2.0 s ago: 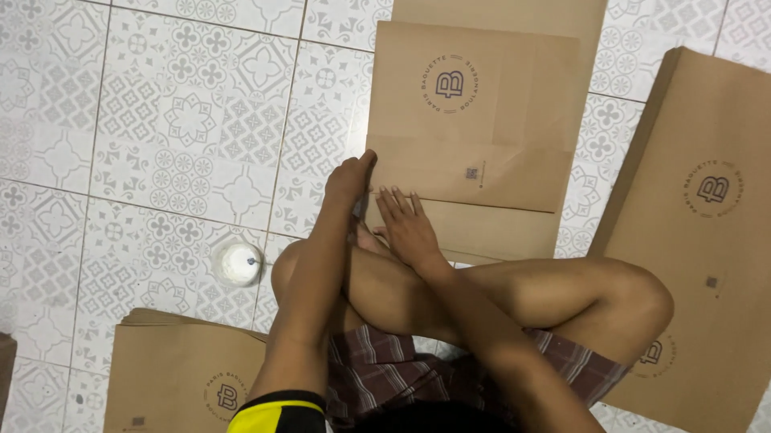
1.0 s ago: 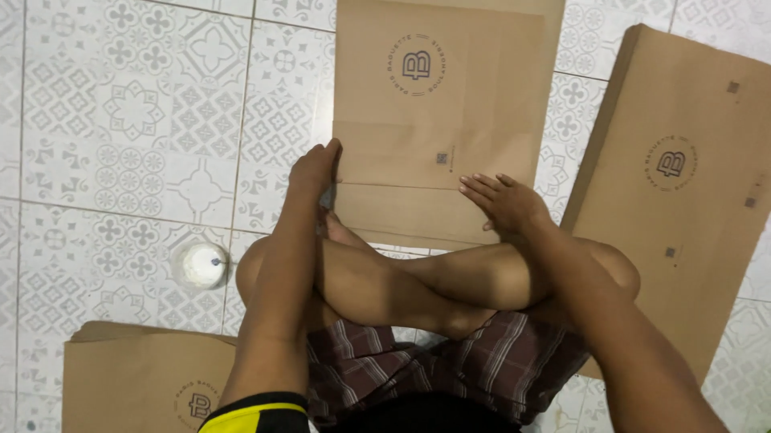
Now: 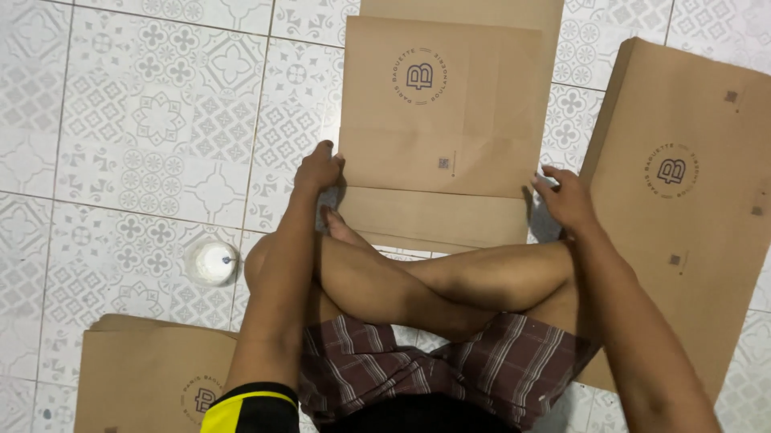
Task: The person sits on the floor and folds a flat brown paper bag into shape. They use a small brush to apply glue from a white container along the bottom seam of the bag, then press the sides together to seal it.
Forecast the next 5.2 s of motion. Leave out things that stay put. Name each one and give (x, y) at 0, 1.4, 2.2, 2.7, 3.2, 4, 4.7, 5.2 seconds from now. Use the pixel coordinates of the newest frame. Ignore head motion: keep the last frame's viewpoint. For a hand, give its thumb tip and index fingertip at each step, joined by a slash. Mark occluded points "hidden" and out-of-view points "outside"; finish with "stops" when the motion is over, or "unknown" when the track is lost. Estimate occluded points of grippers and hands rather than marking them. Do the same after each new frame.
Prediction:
folded brown paper bag: (442, 111) (443, 118) (453, 109) (453, 109) (453, 109) (453, 109) (449, 120) (462, 141)
small blue-tipped glue brush: (236, 261) (236, 261) (236, 261) (324, 178) (330, 167) (325, 173) (434, 182) (463, 205)
round white glue container: (212, 261) (212, 261) (217, 243) (301, 173) (312, 167) (304, 163) stops
left hand: (339, 155)/(330, 147) (350, 234)/(356, 216) (220, 263)/(227, 262) (292, 190)/(295, 187) (300, 186)/(302, 181) (302, 184)/(303, 180) (253, 199)/(256, 192) (269, 266)/(269, 227)
right hand: (532, 178)/(542, 167) (499, 207)/(498, 194) (215, 259)/(227, 237) (326, 188)/(327, 179) (334, 176)/(335, 171) (335, 177)/(336, 175) (441, 201)/(440, 198) (475, 229)/(473, 226)

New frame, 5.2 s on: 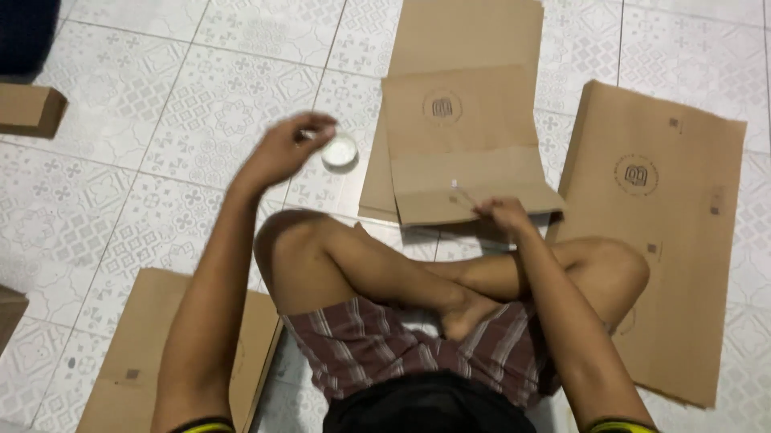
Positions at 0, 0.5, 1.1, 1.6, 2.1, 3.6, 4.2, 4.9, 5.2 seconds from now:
small blue-tipped glue brush: (466, 196) (473, 202) (524, 156) (518, 154) (524, 151) (418, 179) (411, 182) (439, 172) (453, 169)
left hand: (336, 133)/(334, 121) (391, 203)/(390, 181) (401, 213)/(381, 168) (405, 213)/(382, 167) (405, 211)/(382, 167) (410, 215)/(391, 167) stops
right hand: (476, 210)/(474, 210) (486, 210)/(486, 209) (532, 169)/(530, 169) (526, 165)/(526, 165) (533, 161)/(533, 161) (426, 186)/(427, 186) (417, 192)/(418, 194) (448, 180)/(447, 184) (460, 178)/(459, 182)

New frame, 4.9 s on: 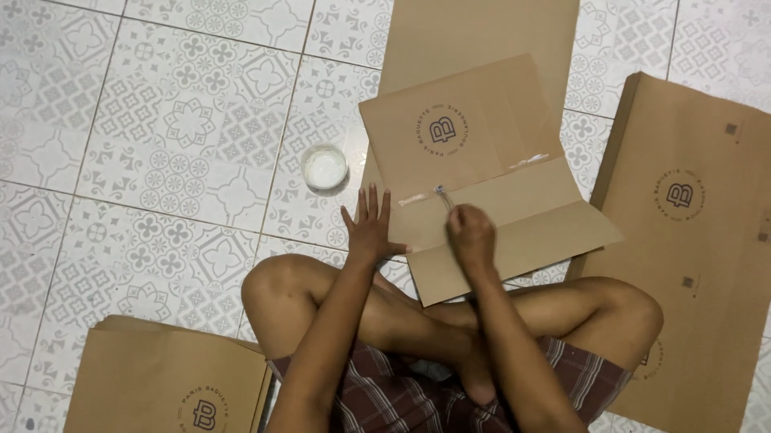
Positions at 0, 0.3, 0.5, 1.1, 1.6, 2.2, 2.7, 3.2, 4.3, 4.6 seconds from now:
small blue-tipped glue brush: (447, 200) (464, 197) (471, 195) (525, 176) (518, 179) (500, 185) (511, 180) (519, 179) (451, 201) (428, 207)
right hand: (458, 210)/(456, 214) (473, 208)/(471, 212) (478, 206)/(476, 210) (535, 188)/(532, 194) (528, 190)/(527, 193) (507, 197)/(508, 199) (522, 190)/(521, 193) (526, 189)/(525, 194) (463, 213)/(462, 215) (433, 225)/(433, 227)

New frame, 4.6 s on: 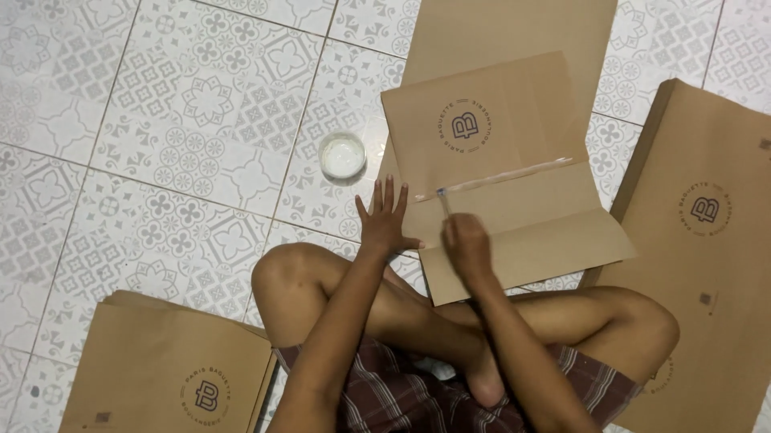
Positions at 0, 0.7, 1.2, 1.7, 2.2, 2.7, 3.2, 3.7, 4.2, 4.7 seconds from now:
small blue-tipped glue brush: (446, 203) (508, 187) (552, 179) (587, 168) (572, 171) (599, 171) (594, 169) (595, 168) (605, 164) (595, 168)
right hand: (450, 222)/(449, 224) (515, 200)/(514, 206) (563, 191)/(562, 197) (594, 181)/(591, 185) (579, 184)/(579, 185) (605, 181)/(602, 183) (602, 179)/(600, 181) (605, 177)/(601, 180) (612, 175)/(610, 176) (603, 177)/(602, 179)

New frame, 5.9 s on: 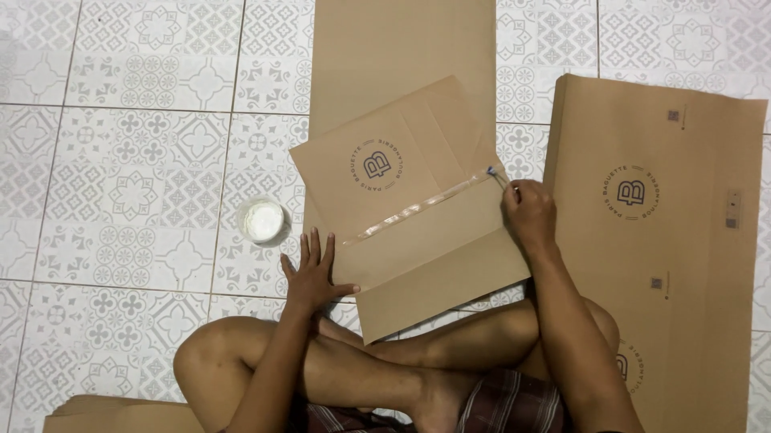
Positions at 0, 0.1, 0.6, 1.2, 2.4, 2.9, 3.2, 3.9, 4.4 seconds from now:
small blue-tipped glue brush: (502, 179) (508, 179) (488, 186) (468, 198) (489, 189) (443, 210) (460, 198) (467, 197) (461, 204)
right hand: (511, 188)/(513, 188) (516, 186)/(517, 188) (496, 194)/(499, 192) (481, 202)/(482, 202) (497, 198)/(498, 199) (451, 220)/(452, 221) (472, 207)/(473, 205) (477, 207)/(476, 205) (470, 214)/(470, 213)

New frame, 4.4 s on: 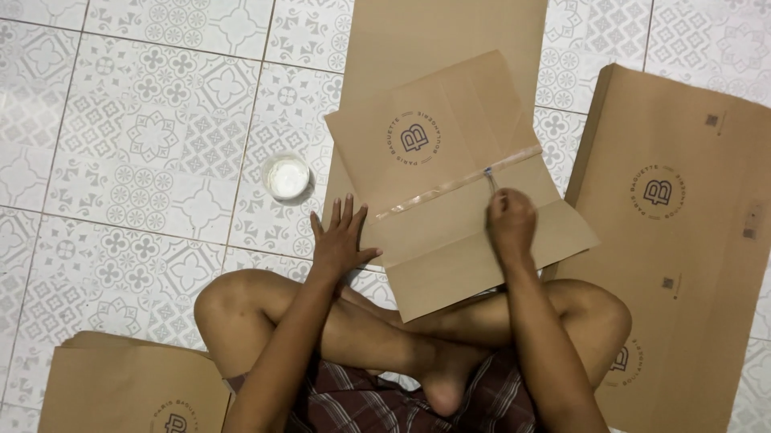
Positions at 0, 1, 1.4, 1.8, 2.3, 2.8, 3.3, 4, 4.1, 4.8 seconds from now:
small blue-tipped glue brush: (493, 184) (415, 217) (411, 214) (415, 213) (403, 220) (397, 222) (374, 229) (395, 217) (405, 214) (402, 216)
right hand: (500, 195)/(500, 194) (422, 230)/(423, 230) (422, 228)/(423, 228) (427, 226)/(427, 227) (412, 229)/(414, 230) (406, 230)/(408, 228) (385, 244)/(386, 239) (411, 223)/(409, 222) (420, 222)/(417, 220) (410, 225)/(409, 222)

